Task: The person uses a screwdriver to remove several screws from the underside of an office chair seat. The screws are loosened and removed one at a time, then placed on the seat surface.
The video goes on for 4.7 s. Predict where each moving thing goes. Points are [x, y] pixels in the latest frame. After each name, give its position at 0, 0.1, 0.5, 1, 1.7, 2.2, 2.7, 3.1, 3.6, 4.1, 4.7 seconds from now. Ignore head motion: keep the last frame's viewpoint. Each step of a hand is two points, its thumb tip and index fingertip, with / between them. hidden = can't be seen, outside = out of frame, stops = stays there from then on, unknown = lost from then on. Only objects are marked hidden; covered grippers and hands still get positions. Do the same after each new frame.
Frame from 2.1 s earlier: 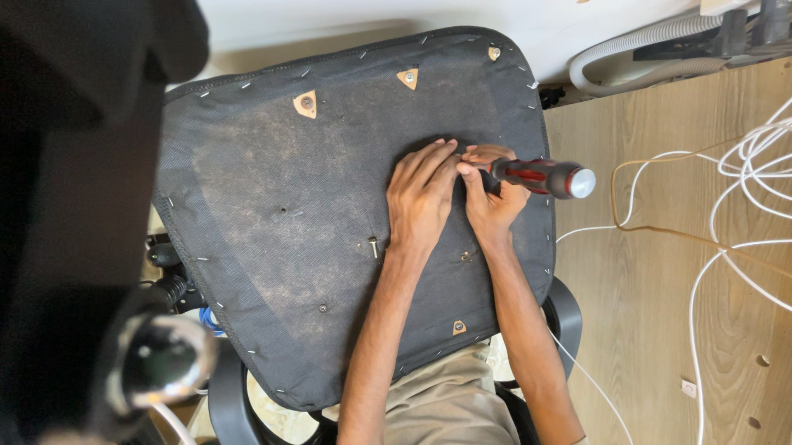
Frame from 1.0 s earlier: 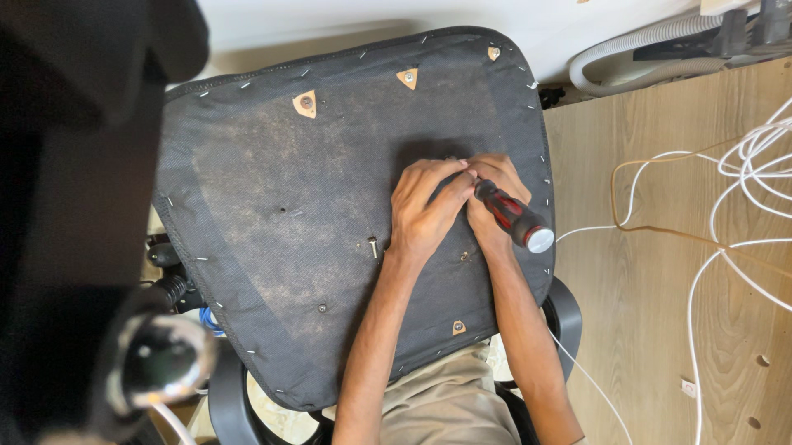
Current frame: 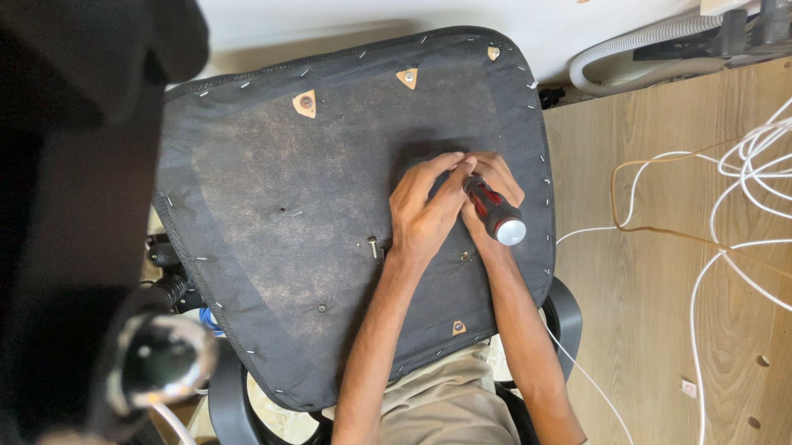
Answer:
red and black screwdriver: [489, 205] [489, 205] [503, 205] [506, 205] [507, 187] [505, 202] [509, 186] [509, 184] [524, 185] [518, 187] [537, 180]
left hand: [464, 182]/[468, 161] [464, 177]/[466, 158] [466, 178]/[469, 172] [466, 173]/[473, 163] [468, 173]/[471, 155] [470, 180]/[477, 155] [484, 184]/[478, 155] [477, 176]/[479, 156] [505, 194]/[486, 158] [483, 181]/[490, 157] [501, 189]/[491, 167]

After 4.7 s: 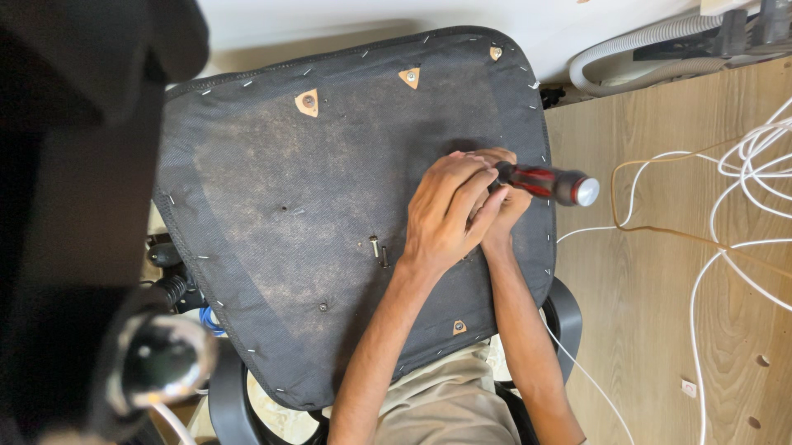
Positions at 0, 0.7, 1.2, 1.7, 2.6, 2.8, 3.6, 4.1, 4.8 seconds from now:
red and black screwdriver: [538, 180] [515, 197] [514, 194] [538, 189] [495, 205] [516, 194] [512, 202] [539, 193] [523, 190]
left hand: [502, 190]/[492, 168] [482, 195]/[493, 155] [482, 187]/[490, 164] [506, 192]/[495, 173] [476, 190]/[486, 159] [487, 190]/[493, 150] [487, 195]/[491, 161] [494, 195]/[508, 158] [489, 188]/[495, 162]
right hand: [472, 173]/[472, 164] [459, 175]/[460, 154] [461, 166]/[467, 159] [463, 166]/[468, 166] [455, 175]/[463, 166] [463, 172]/[466, 159] [460, 169]/[462, 166] [470, 174]/[474, 158] [462, 170]/[465, 159]

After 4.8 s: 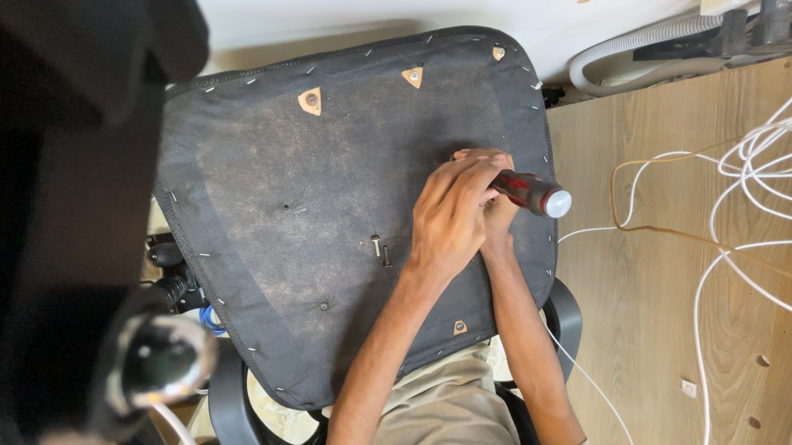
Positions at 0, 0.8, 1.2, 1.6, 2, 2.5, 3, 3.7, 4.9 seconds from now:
red and black screwdriver: [523, 190] [500, 204] [506, 195] [513, 204] [527, 198] [519, 189] [505, 215] [527, 186] [520, 192]
left hand: [490, 188]/[496, 162] [482, 189]/[486, 160] [479, 192]/[485, 154] [471, 198]/[493, 150] [498, 201]/[506, 166] [486, 187]/[495, 156] [473, 193]/[490, 164] [503, 192]/[491, 161] [486, 188]/[491, 167]
right hand: [463, 171]/[466, 159] [455, 170]/[459, 163] [452, 185]/[474, 156] [460, 178]/[470, 161] [485, 170]/[482, 149] [468, 170]/[483, 155] [449, 172]/[464, 165] [472, 169]/[481, 150] [458, 180]/[465, 162]

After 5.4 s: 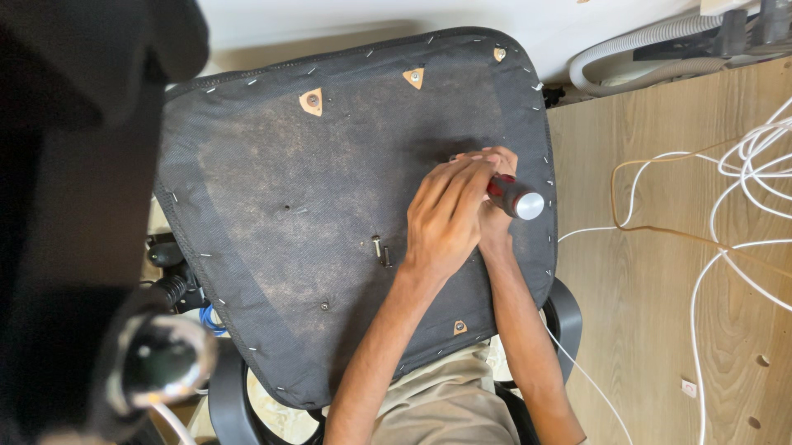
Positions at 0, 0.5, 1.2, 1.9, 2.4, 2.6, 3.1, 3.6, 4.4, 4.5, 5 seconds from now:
red and black screwdriver: [510, 195] [529, 190] [521, 190] [520, 200] [504, 207] [516, 205] [517, 194] [512, 199] [504, 199] [506, 196] [500, 211]
left hand: [482, 188]/[486, 163] [503, 193]/[503, 162] [486, 188]/[494, 155] [485, 198]/[501, 158] [485, 197]/[485, 173] [488, 192]/[501, 165] [488, 191]/[494, 158] [485, 192]/[491, 159] [480, 190]/[480, 165] [477, 185]/[483, 162] [477, 191]/[483, 169]
right hand: [461, 171]/[465, 162] [474, 167]/[485, 150] [460, 172]/[475, 155] [462, 177]/[475, 153] [459, 167]/[461, 165] [462, 166]/[465, 159] [460, 167]/[469, 159] [457, 173]/[460, 161] [459, 168]/[469, 166] stops

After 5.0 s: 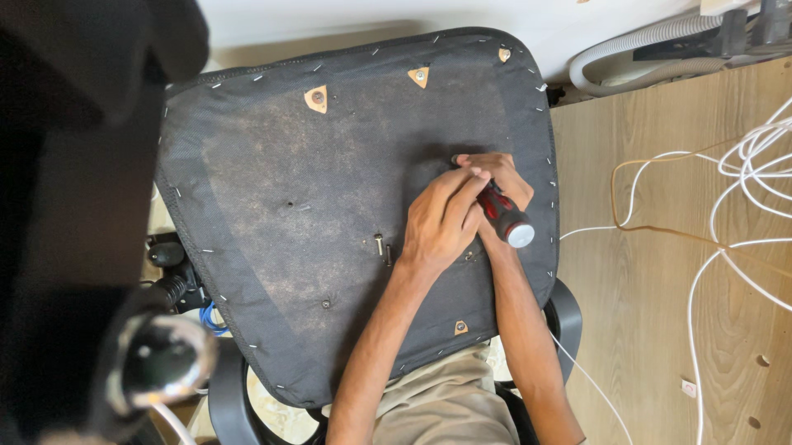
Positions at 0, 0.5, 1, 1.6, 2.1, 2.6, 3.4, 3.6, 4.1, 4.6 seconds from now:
red and black screwdriver: [500, 211] [508, 192] [526, 200] [516, 203] [519, 192] [523, 201] [530, 194] stops
left hand: [477, 192]/[483, 170] [479, 186]/[486, 158] [497, 193]/[489, 181] [493, 194]/[491, 169] [487, 189]/[489, 168] [490, 193]/[495, 168] [491, 196]/[502, 160] [511, 195]/[504, 162] [496, 193]/[499, 168] [491, 192]/[501, 160]
right hand: [462, 174]/[468, 167] [459, 172]/[463, 158] [456, 173]/[464, 166] [467, 175]/[464, 165] [464, 171]/[471, 165] [470, 170]/[467, 164] [476, 166]/[471, 162] [484, 164]/[475, 159] [471, 166]/[470, 162] [468, 173]/[465, 158]

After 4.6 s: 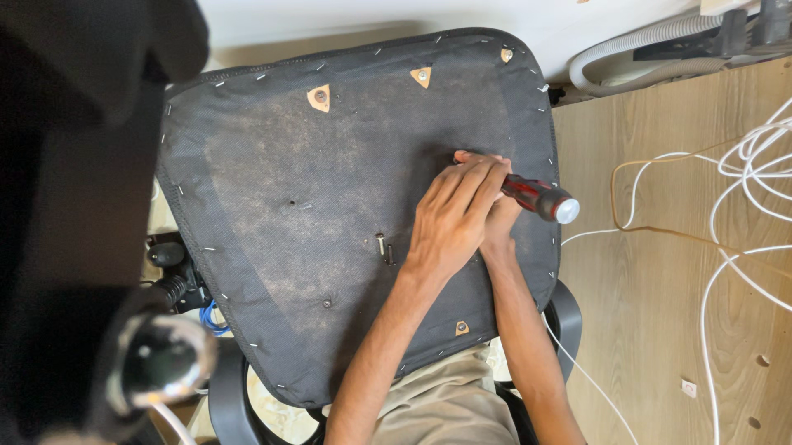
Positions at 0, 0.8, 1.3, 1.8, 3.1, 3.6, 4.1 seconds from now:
red and black screwdriver: [533, 195] [531, 186] [517, 174] [531, 187] [524, 184] [520, 187] [540, 193]
left hand: [491, 193]/[502, 160] [495, 185]/[504, 154] [487, 177]/[495, 144] [492, 189]/[506, 152] [491, 188]/[501, 151] [487, 176]/[492, 154] [494, 193]/[509, 159]
right hand: [468, 174]/[465, 159] [471, 170]/[467, 152] [465, 169]/[464, 156] [472, 174]/[472, 153] [470, 171]/[483, 152] [463, 175]/[472, 164] [471, 172]/[476, 161]

